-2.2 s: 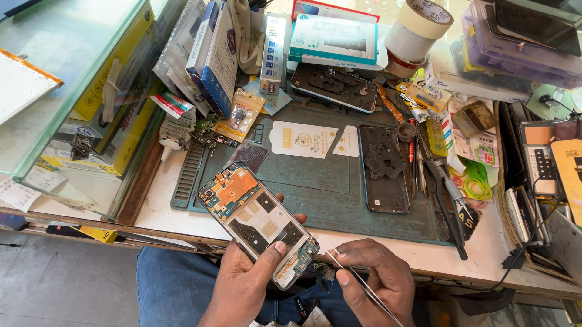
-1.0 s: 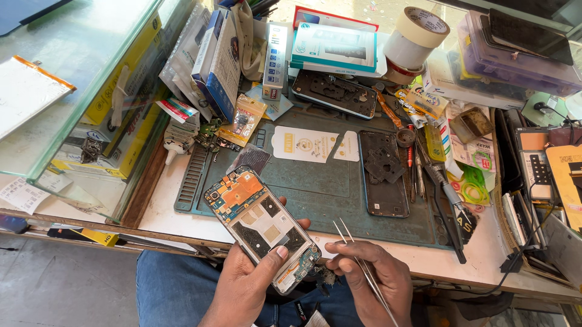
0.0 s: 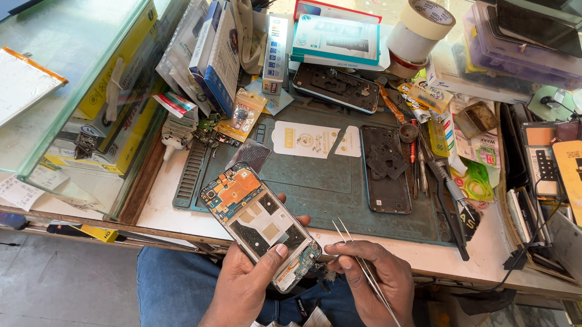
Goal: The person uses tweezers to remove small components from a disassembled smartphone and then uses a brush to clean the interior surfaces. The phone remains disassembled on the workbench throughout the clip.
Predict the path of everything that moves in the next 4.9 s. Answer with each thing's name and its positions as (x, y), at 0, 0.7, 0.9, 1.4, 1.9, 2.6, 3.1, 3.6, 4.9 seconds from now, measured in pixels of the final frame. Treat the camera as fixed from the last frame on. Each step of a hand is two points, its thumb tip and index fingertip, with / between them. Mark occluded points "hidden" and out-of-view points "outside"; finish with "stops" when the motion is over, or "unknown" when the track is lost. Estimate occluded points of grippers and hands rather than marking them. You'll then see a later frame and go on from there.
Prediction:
opened smartphone with exposed circuit board: (261, 227) (261, 228) (261, 228) (261, 228) (266, 230) (263, 258) (250, 256) (249, 238) (278, 194)
silver metal tweezers: (366, 270) (367, 270) (367, 270) (361, 270) (348, 273) (350, 285) (375, 256) (342, 218) (393, 226)
left hand: (282, 246)/(274, 201) (283, 247)/(276, 202) (282, 248)/(276, 203) (282, 247)/(276, 202) (287, 252)/(284, 207) (247, 216)/(257, 201) (217, 214)/(232, 197) (217, 217)/(229, 197) (249, 176)/(239, 145)
right hand: (344, 260)/(338, 249) (342, 261)/(337, 248) (337, 263)/(336, 247) (322, 272)/(332, 245) (314, 277)/(317, 251) (320, 288)/(319, 275) (343, 245)/(348, 234) (328, 221)/(331, 208) (361, 224)/(374, 220)

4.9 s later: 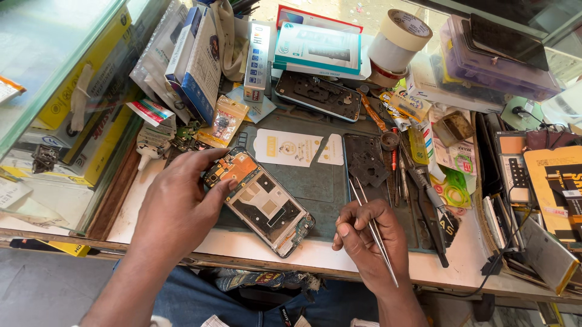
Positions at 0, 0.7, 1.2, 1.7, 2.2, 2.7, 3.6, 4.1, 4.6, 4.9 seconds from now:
opened smartphone with exposed circuit board: (260, 202) (260, 205) (247, 200) stops
silver metal tweezers: (375, 232) (381, 232) (405, 221) (407, 219) (401, 224) (396, 228) (393, 229) (370, 260) (367, 266) (368, 265)
left hand: (230, 183)/(220, 151) (227, 186)/(226, 158) (322, 237)/(323, 226) (336, 243)/(333, 233) (355, 244)/(355, 231) (344, 230)/(345, 225) (299, 271)/(303, 190) (290, 261)/(281, 189) (295, 264)/(278, 195) (298, 263)/(278, 194)
right hand: (343, 230)/(357, 227) (348, 230)/(364, 225) (386, 216)/(395, 213) (391, 213)/(398, 210) (374, 220)/(388, 214) (363, 223)/(379, 216) (375, 214)/(371, 200) (338, 246)/(336, 234) (334, 257)/(336, 247) (334, 255)/(337, 249)

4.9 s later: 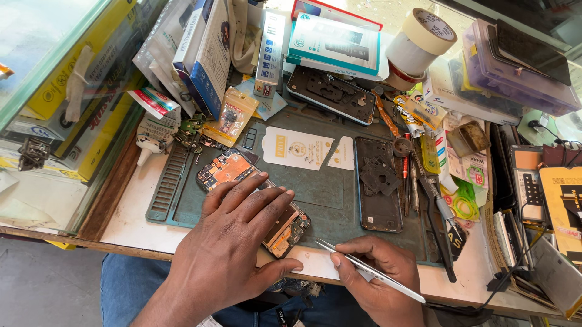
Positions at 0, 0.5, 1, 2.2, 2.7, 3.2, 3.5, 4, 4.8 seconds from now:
silver metal tweezers: (370, 271) (370, 272) (369, 271) (368, 271) (365, 273) (349, 294) (333, 298) (331, 301) (350, 308)
left hand: (300, 267)/(283, 194) (297, 254)/(285, 183) (295, 256)/(286, 184) (295, 264)/(290, 176) (298, 258)/(285, 179) (291, 254)/(292, 239) (291, 265)/(301, 261) (289, 259)/(297, 267) (308, 303)/(309, 312)
right hand: (335, 258)/(339, 253) (335, 258)/(339, 254) (334, 257)/(337, 254) (332, 255)/(337, 252) (331, 258)/(335, 255) (328, 282)/(338, 273) (318, 290)/(328, 284) (313, 294)/(325, 283) (321, 306)/(319, 293)

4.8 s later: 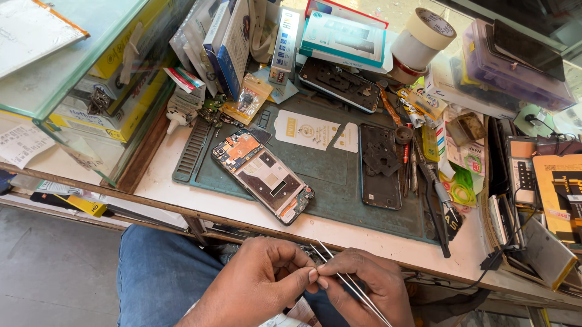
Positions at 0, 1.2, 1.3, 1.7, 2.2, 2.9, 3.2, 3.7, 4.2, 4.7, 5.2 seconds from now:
silver metal tweezers: (352, 284) (355, 284) (355, 284) (352, 284) (352, 284) (349, 283) (343, 283) (337, 284) (345, 282) stops
left hand: (313, 277)/(313, 286) (317, 269)/(318, 273) (317, 268)/(317, 274) (316, 268)/(316, 275) (315, 265)/(316, 271) (316, 267)/(315, 274) (313, 275)/(309, 278) (312, 280)/(306, 283) (310, 274)/(311, 275) (312, 262)/(314, 271) (313, 270)/(313, 273)
right hand: (325, 281)/(323, 270) (326, 271)/(329, 264) (327, 273)/(330, 264) (324, 270)/(329, 267) (327, 268)/(326, 266) (324, 270)/(326, 269) (319, 273)/(325, 272) (314, 277)/(325, 272) (326, 270)/(329, 265) (317, 271)/(322, 262) (319, 269)/(324, 265)

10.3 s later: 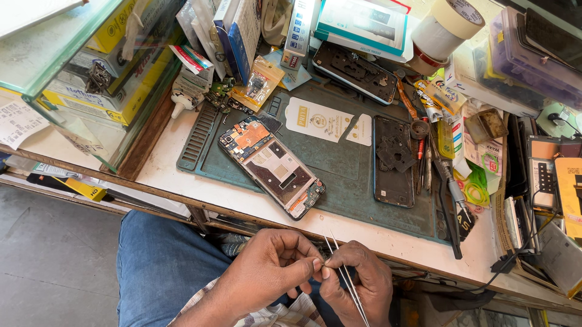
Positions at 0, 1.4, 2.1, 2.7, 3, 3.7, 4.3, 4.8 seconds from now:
silver metal tweezers: (348, 278) (349, 278) (346, 280) (351, 280) (392, 274) (422, 202) (441, 224) (342, 222)
left hand: (319, 262)/(318, 267) (320, 261)/(319, 267) (318, 260)/(316, 268) (321, 264)/(319, 272) (314, 261)/(314, 266) (268, 179)/(263, 172) (258, 171)/(263, 159) (250, 155)/(236, 102)
right hand: (323, 267)/(331, 264) (325, 266)/(333, 263) (321, 265)/(329, 262) (328, 267)/(335, 268) (368, 242)/(372, 241) (407, 189)/(415, 185) (424, 198)/(426, 193) (289, 242)/(330, 203)

